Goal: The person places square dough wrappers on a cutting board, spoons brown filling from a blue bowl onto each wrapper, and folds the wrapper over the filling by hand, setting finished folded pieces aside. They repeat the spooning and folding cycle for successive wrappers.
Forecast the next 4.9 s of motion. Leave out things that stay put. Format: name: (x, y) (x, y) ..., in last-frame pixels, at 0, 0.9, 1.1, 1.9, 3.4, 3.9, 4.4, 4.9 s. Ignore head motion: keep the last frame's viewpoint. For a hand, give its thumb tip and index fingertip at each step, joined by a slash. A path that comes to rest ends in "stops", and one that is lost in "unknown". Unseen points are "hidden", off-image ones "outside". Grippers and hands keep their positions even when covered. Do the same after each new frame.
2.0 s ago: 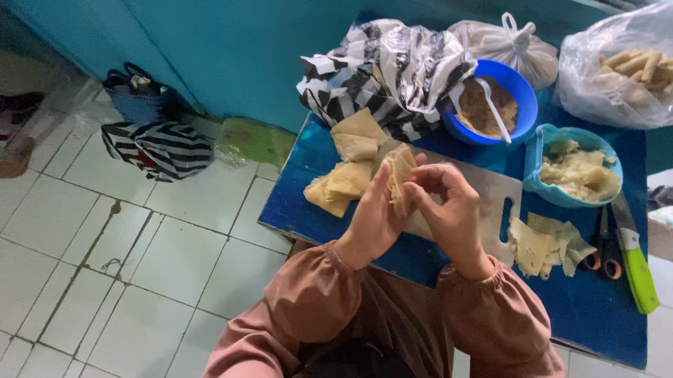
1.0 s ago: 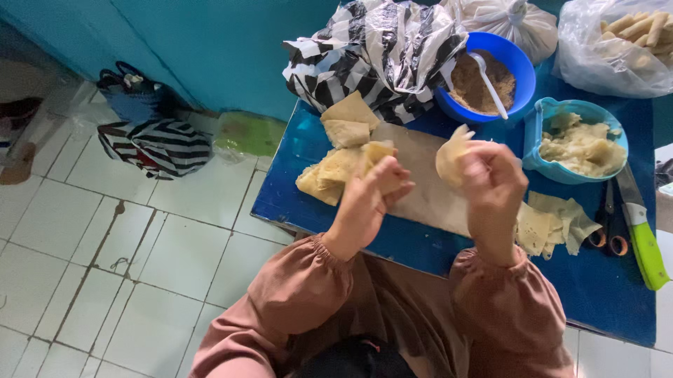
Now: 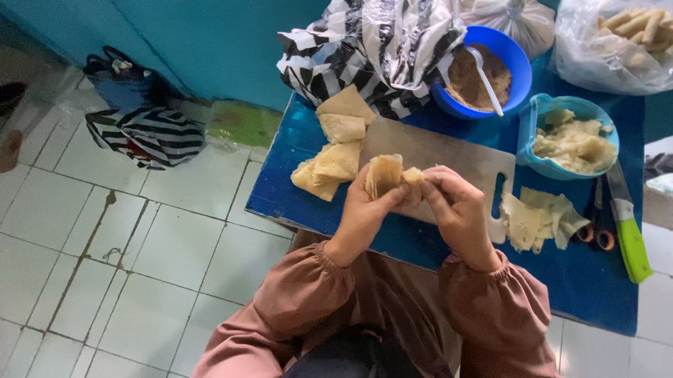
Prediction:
small stack of dough wrappers: (384, 175) (392, 185) (384, 187) (376, 210) (388, 167) (415, 193) (403, 191) (412, 187)
thin dough wrapper: (413, 178) (420, 182) (422, 196) (408, 180) (403, 146) stops
left hand: (404, 188)/(399, 167) (405, 189)/(403, 180) (399, 189)/(397, 180) (397, 206)/(398, 209) (406, 162)/(407, 162) (393, 170)/(431, 165) (396, 182)/(414, 159) (397, 186)/(422, 155)
right hand: (424, 186)/(419, 183) (424, 193)/(433, 163) (442, 191)/(444, 170) (423, 217)/(424, 196) (412, 187)/(406, 176) (487, 193)/(495, 185) (436, 195)/(429, 193) (450, 200)/(461, 190)

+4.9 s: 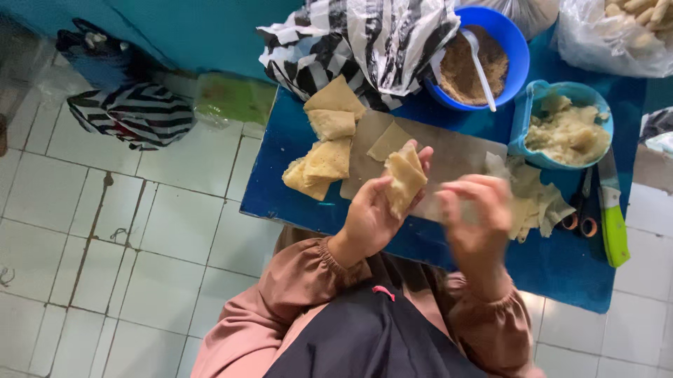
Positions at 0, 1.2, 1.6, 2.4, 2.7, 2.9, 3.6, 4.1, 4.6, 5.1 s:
small stack of dough wrappers: (404, 178) (375, 159) (359, 148) (353, 157) (378, 169) (377, 167) (365, 205) (365, 196) (365, 192) (392, 197)
pale torn dough wrapper: hidden hidden hidden (414, 164) (404, 166) (469, 171) (519, 180) stops
thin dough wrapper: hidden hidden hidden hidden hidden (390, 165) (403, 194) (388, 164) stops
left hand: (388, 179)/(414, 144) (383, 164)/(377, 150) (361, 153)/(366, 133) (346, 156)/(362, 140) (386, 169)/(387, 158) (369, 165)/(370, 153) (396, 205)/(387, 200) (380, 191)/(372, 188) (353, 169)/(384, 150) (383, 195)/(391, 189)
right hand: (441, 192)/(452, 183) (412, 159)/(412, 154) (404, 151)/(409, 149) (430, 163)/(424, 159) (422, 167)/(416, 162) (494, 169)/(495, 161) (417, 198)/(416, 190) (400, 171)/(409, 156) (383, 201)/(391, 184) (421, 183)/(421, 166)

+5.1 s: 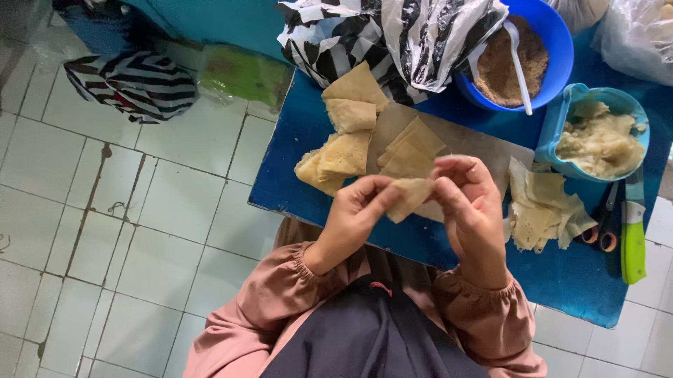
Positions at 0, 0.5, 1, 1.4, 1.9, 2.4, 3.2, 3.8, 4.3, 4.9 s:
small stack of dough wrappers: (408, 196) (410, 190) (401, 184) stops
fan-shaped dough wrapper: hidden hidden hidden (347, 151) (361, 148) (430, 143) (406, 170) (391, 215) (405, 217) (413, 233)
left hand: (397, 193)/(406, 186) (399, 192)/(390, 196) (346, 174)/(337, 166) (343, 169)/(337, 159) (351, 161)/(363, 140) (342, 140)/(338, 125) (386, 173)/(399, 167) (386, 200)/(408, 206) (390, 213)/(412, 208) (408, 230)/(410, 224)
right hand: (438, 183)/(440, 165) (424, 181)/(432, 152) (392, 164)/(398, 159) (362, 140)/(364, 138) (386, 165)/(380, 153) (462, 150)/(451, 138) (418, 182)/(420, 179) (416, 241)/(417, 236) (424, 225)/(430, 212) (431, 226)/(427, 219)

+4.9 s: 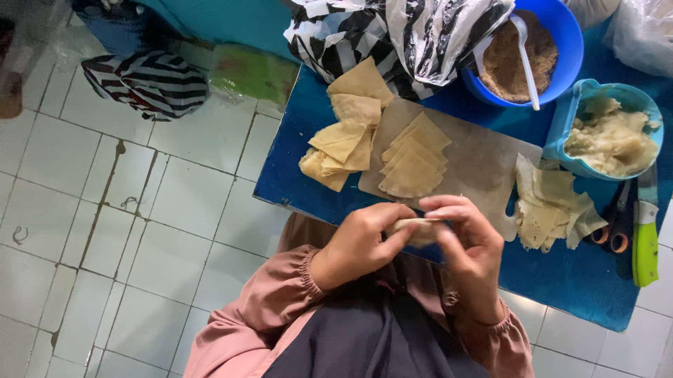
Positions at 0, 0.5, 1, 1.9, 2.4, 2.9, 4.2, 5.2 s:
fan-shaped dough wrapper: (416, 229) (400, 187) (405, 197) (413, 192) (410, 197) stops
left hand: (412, 226)/(414, 220) (401, 206)/(387, 208) (405, 213)/(397, 168) (399, 198)/(395, 191) (378, 188)/(377, 180) (380, 189)/(377, 183) (400, 193)/(399, 186) (398, 192)/(402, 159)
right hand: (435, 223)/(431, 216) (415, 179)/(418, 166) (418, 210)/(412, 197) (423, 197)/(431, 176) (552, 179)/(588, 161) (543, 159)/(559, 150) (452, 195)/(439, 172) (468, 152)/(421, 130)

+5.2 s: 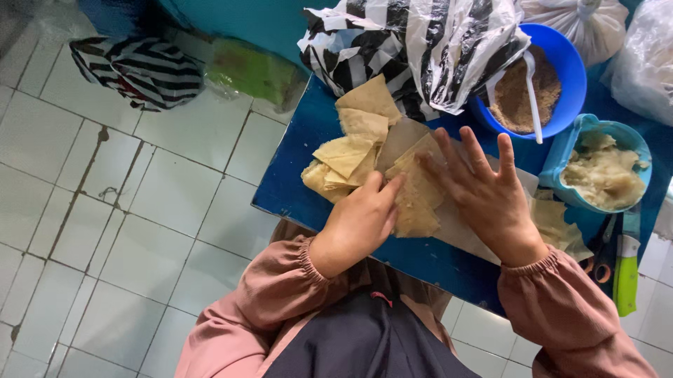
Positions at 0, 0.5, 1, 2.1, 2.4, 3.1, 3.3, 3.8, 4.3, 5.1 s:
thin dough wrapper: (427, 146) (427, 146) (427, 146) (417, 138) (412, 135) (406, 131) stops
left hand: (395, 208)/(402, 175) (394, 207)/(402, 174) (394, 185)/(402, 160) (403, 121)/(406, 105) (405, 125)/(405, 97) (393, 124)/(393, 118) (384, 169)/(376, 166) (388, 191)/(379, 187) stops
right hand: (466, 173)/(422, 148) (464, 165)/(447, 132) (455, 159)/(453, 127) (462, 160)/(448, 125) (440, 151)/(413, 118) (554, 221)/(584, 180) (527, 230)/(537, 205) (429, 226)/(419, 205) (421, 230)/(412, 207) (426, 230)/(420, 215)

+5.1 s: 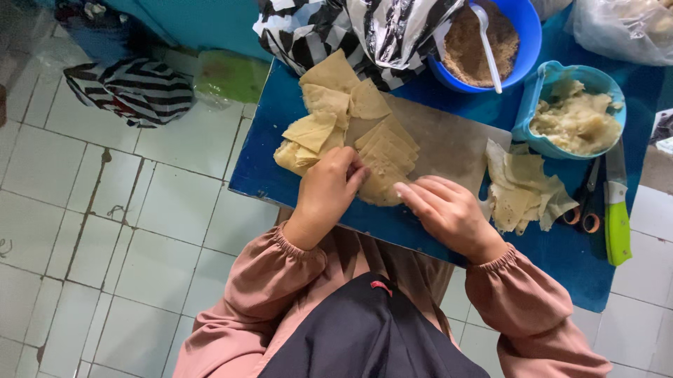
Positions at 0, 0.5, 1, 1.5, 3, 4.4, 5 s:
white plastic spoon: (488, 47) (488, 47) (488, 47) (488, 47) (507, 190) (518, 172) (496, 61)
fan-shaped dough wrapper: (383, 186) (436, 189) (435, 190) (439, 188) stops
left hand: (366, 170)/(355, 168) (377, 184)/(375, 178) (409, 197)/(407, 192) (419, 193)/(416, 184) (415, 197)/(420, 179) (425, 195)/(428, 180) (433, 198)/(427, 190)
right hand: (409, 201)/(398, 186) (482, 209)/(475, 187) (455, 210)/(432, 183) (501, 101)/(517, 91) (549, 194)/(529, 191) (561, 184)/(543, 178) (498, 144)/(512, 149)

